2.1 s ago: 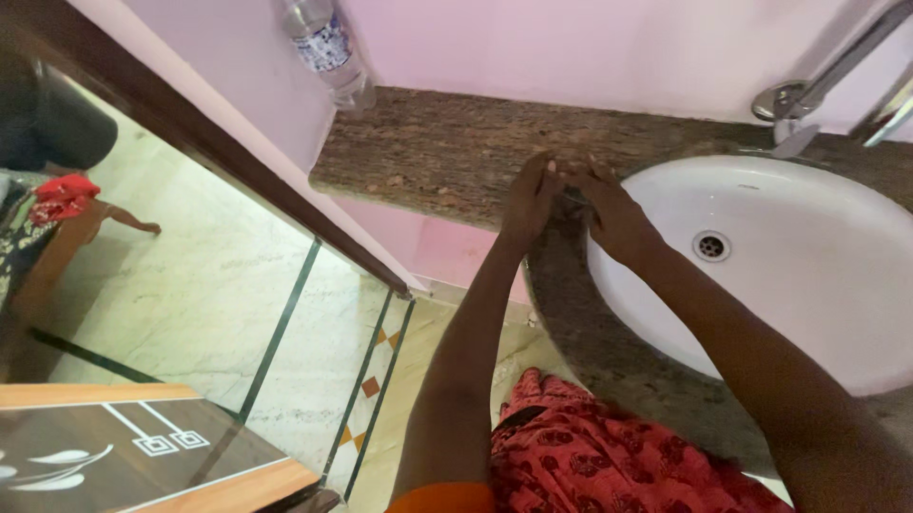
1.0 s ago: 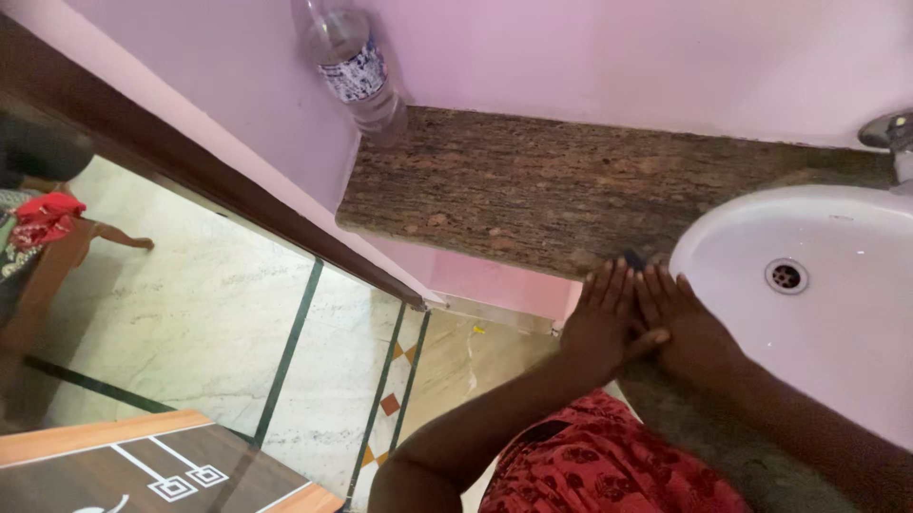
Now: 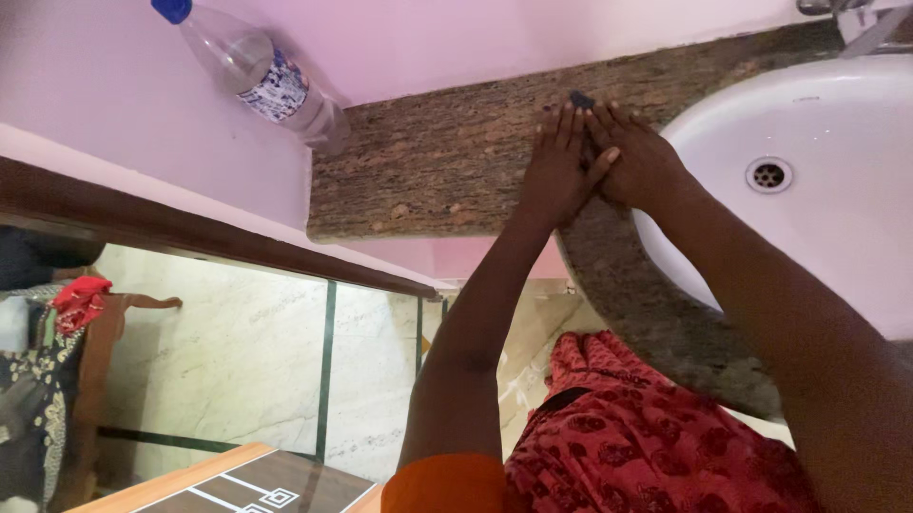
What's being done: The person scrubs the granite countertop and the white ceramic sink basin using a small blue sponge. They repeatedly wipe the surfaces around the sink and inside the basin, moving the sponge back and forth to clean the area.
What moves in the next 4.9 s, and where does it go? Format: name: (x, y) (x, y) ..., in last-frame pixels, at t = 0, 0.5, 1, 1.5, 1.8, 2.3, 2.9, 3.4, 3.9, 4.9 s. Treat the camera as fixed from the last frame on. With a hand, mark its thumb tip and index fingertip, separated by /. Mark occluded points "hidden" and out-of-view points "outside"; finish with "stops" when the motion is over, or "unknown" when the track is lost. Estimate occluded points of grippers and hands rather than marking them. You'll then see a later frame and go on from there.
small blue sponge: (582, 105) (642, 249) (890, 337) outside outside outside outside outside hidden hidden
left hand: (617, 159)/(577, 110) (677, 341)/(640, 258) (879, 457)/(890, 351) outside outside outside outside outside outside outside
right hand: (587, 169)/(586, 117) (644, 330)/(645, 266) (849, 410)/(882, 357) outside outside (895, 445)/outside outside outside outside outside

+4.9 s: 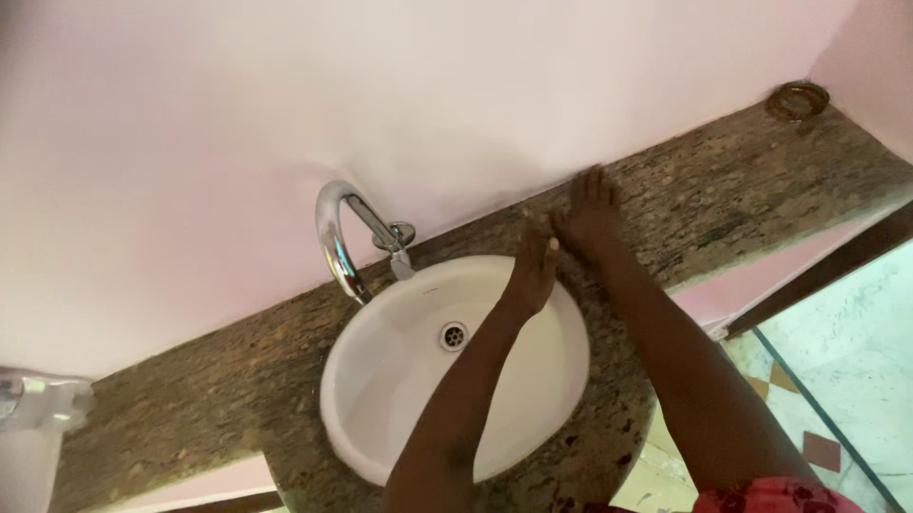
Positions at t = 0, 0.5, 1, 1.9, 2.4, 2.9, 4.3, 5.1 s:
small blue sponge: hidden hidden (447, 204) (267, 365) (291, 433) hidden (277, 409) (293, 383)
left hand: (556, 249)/(536, 218) (360, 343)/(339, 304) (325, 340)/(300, 312) (270, 404)/(262, 376) (297, 456)/(281, 420) (319, 355)/(295, 325) (291, 425)/(262, 390) (186, 387)/(142, 380)
right hand: (547, 206)/(578, 168) (568, 158)/(599, 131) (396, 223)/(434, 194) (284, 415)/(265, 379) (303, 499)/(297, 458) (319, 491)/(321, 432) (320, 467)/(335, 422) (340, 456)/(347, 416)

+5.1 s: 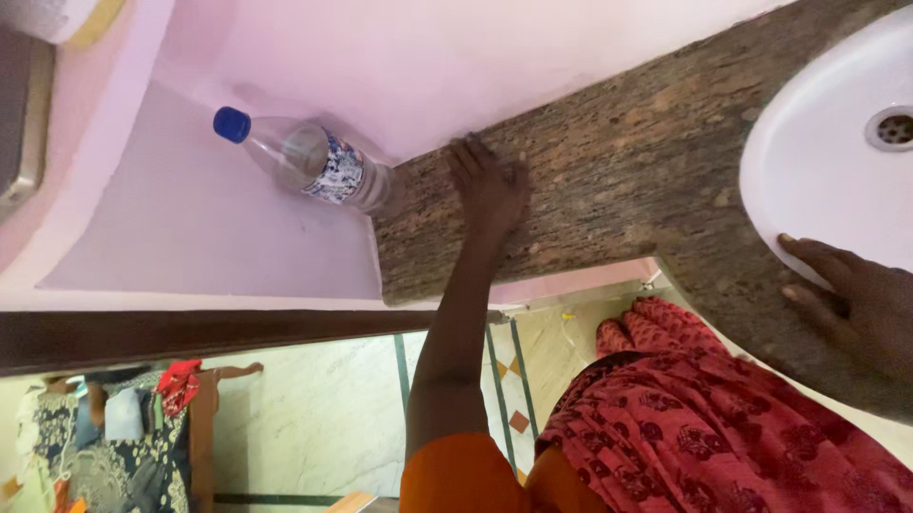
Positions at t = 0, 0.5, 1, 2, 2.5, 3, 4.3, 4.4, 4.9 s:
small blue sponge: (717, 180) (733, 163) (716, 148) (685, 121) outside hidden hidden hidden hidden
left hand: (523, 161)/(467, 141) (751, 202)/(718, 136) (624, 131)/(628, 104) (586, 151)/(583, 114) (782, 218)/(765, 168) (798, 265)/(761, 253) outside outside (875, 73)/(893, 11)
right hand: (785, 289)/(791, 242) (799, 282)/(808, 234) (633, 138)/(671, 83) (626, 122)/(672, 88) (834, 313)/(853, 278) (851, 339)/(891, 328) outside outside outside

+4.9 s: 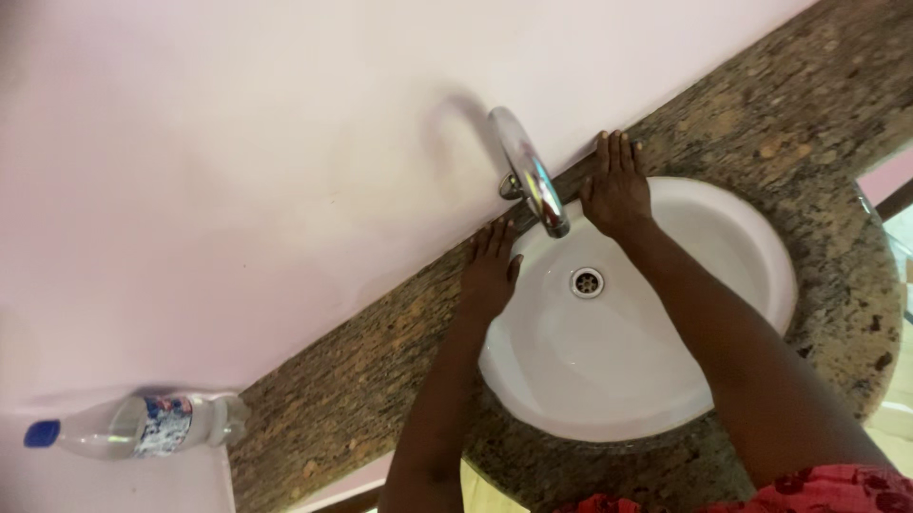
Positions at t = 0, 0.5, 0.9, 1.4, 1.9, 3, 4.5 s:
small blue sponge: hidden hidden (503, 204) (434, 315) (451, 314) (471, 238) (487, 246)
left hand: (521, 260)/(509, 225) (491, 267)/(478, 235) (482, 255)/(473, 225) (446, 350)/(431, 324) (438, 354)/(431, 321) (437, 329)/(421, 289) (436, 332)/(421, 297)
right hand: (582, 171)/(606, 119) (551, 193)/(558, 161) (490, 249)/(489, 214) (446, 367)/(430, 331) (453, 362)/(449, 325) (464, 260)/(466, 236) (487, 281)/(484, 252)

